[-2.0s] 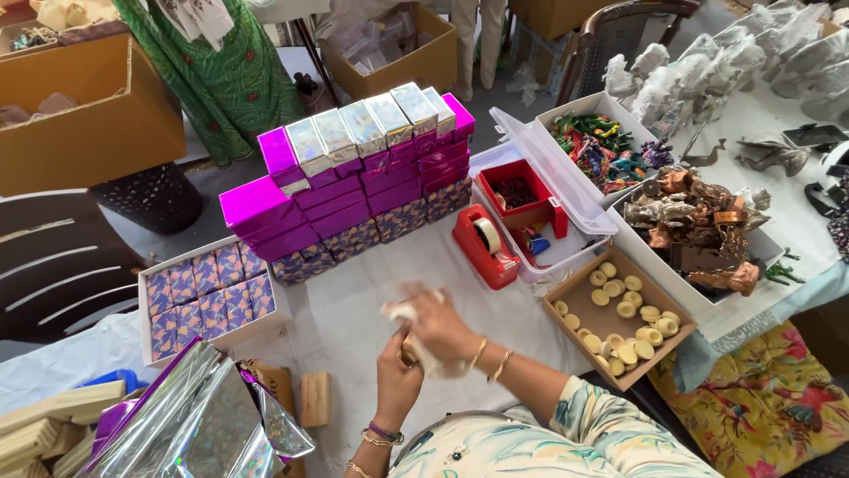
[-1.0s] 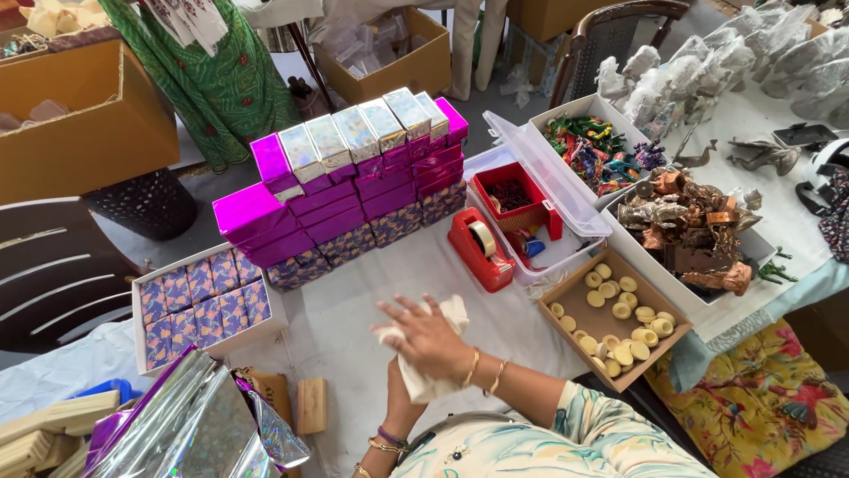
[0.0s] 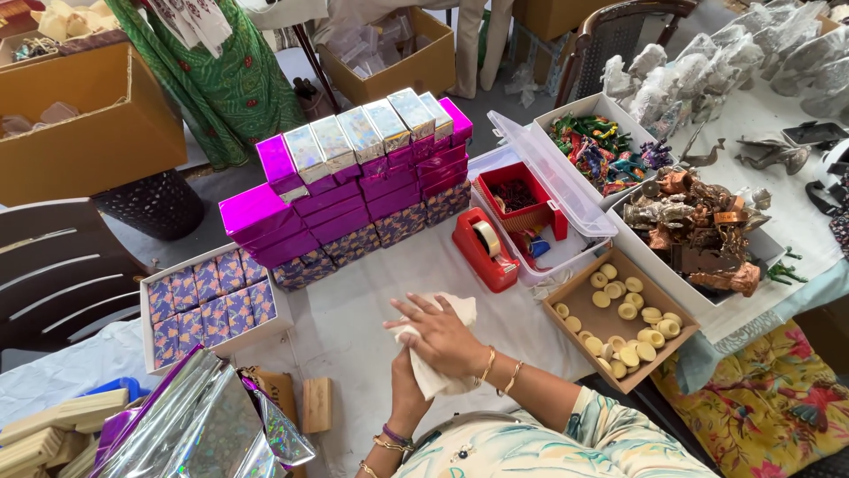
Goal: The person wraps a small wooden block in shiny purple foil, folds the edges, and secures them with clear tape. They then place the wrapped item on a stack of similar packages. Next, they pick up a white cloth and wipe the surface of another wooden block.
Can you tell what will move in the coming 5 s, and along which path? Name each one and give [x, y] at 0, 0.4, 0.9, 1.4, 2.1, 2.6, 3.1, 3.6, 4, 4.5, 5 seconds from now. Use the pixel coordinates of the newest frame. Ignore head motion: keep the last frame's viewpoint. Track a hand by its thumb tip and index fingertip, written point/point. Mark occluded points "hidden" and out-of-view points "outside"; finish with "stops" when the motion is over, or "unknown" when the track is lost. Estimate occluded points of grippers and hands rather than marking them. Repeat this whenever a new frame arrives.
small wooden block with swivel lid: hidden [403, 326] [407, 325] [399, 325] [388, 326] [431, 329] [387, 315] [397, 344] [349, 348] [339, 349] [391, 329]
white cloth: [436, 347] [437, 359] [427, 345] [411, 373] [422, 335] [405, 330] [442, 375] [424, 341] [435, 377] [442, 350] [410, 346]
left hand: [443, 363]/[431, 339] [420, 340]/[408, 314] [403, 337]/[419, 324] [388, 337]/[411, 322] [383, 329]/[387, 314] [437, 335]/[412, 304] [408, 324]/[381, 315] [416, 362]/[397, 337] [365, 363]/[356, 321] [335, 347]/[350, 337] [382, 329]/[394, 327]
right hand: [403, 337]/[388, 325] [429, 314]/[415, 330] [416, 310]/[404, 290] [405, 337]/[390, 313] [412, 317]/[406, 290] [435, 274]/[420, 304] [421, 353]/[412, 320] [424, 312]/[418, 304] [424, 379]/[412, 370] [465, 350]/[453, 342] [409, 364]/[398, 358]

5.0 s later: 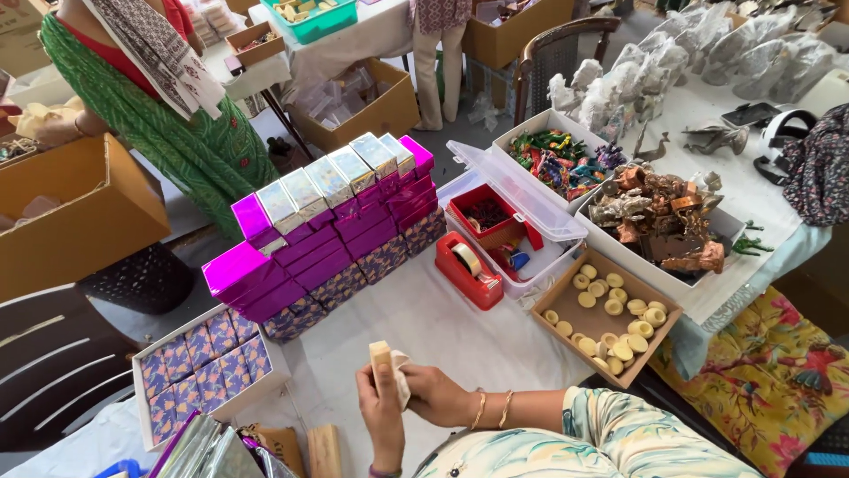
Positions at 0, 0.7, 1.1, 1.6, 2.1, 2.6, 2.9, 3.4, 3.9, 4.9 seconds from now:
small wooden block with swivel lid: [382, 368] [394, 365] [371, 371] [395, 380] [388, 382] [382, 377] [316, 385] [366, 376] [367, 387] [392, 364]
white cloth: [401, 381] [412, 397] [398, 384] [430, 410] [411, 390] [430, 403] [393, 294] [385, 379] [431, 404] [411, 351]
left hand: [372, 368]/[385, 365] [391, 366]/[401, 370] [364, 371]/[381, 373] [399, 382]/[381, 367] [396, 385]/[392, 361] [403, 388]/[365, 351] [303, 383]/[319, 364] [356, 380]/[367, 359] [377, 391]/[347, 366] [380, 364]/[405, 350]
right hand: [401, 400]/[390, 395] [415, 397]/[409, 393] [413, 373]/[406, 361] [407, 374]/[393, 377] [413, 387]/[402, 377] [413, 356]/[398, 374] [406, 312]/[403, 304] [402, 412]/[383, 406] [411, 372]/[399, 382] [416, 388]/[401, 379]

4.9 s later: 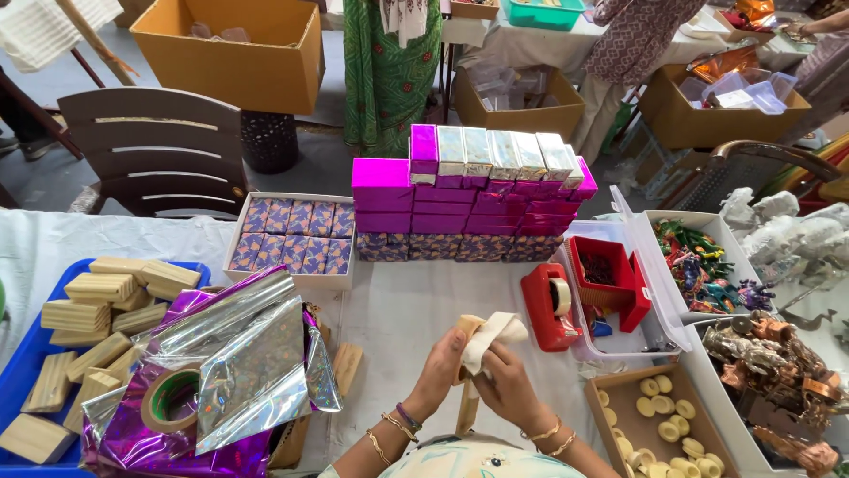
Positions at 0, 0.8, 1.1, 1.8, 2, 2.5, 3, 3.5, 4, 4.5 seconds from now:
small wooden block with swivel lid: [466, 340] [428, 318] [444, 339] [457, 357] [447, 349] [454, 343] [486, 371] [473, 370] [477, 350] [499, 364]
white cloth: [490, 340] [469, 416] [481, 389] [491, 288] [480, 344] [464, 324] [494, 356] [487, 344] [509, 339] [472, 335]
left hand: [459, 333]/[480, 335] [417, 316]/[432, 301] [433, 338]/[444, 318] [438, 345]/[470, 340] [431, 335]/[462, 337] [457, 337]/[473, 323] [478, 350]/[500, 367] [459, 344]/[482, 341] [510, 378]/[488, 345] [503, 394]/[501, 350]
right hand: [475, 373]/[469, 357] [464, 377]/[439, 385] [482, 351]/[464, 367] [476, 318]/[472, 305] [474, 370]/[470, 347] [454, 388]/[442, 352] [491, 305]/[487, 323] [471, 341]/[469, 325] [525, 301]/[511, 297] [505, 349]/[495, 309]

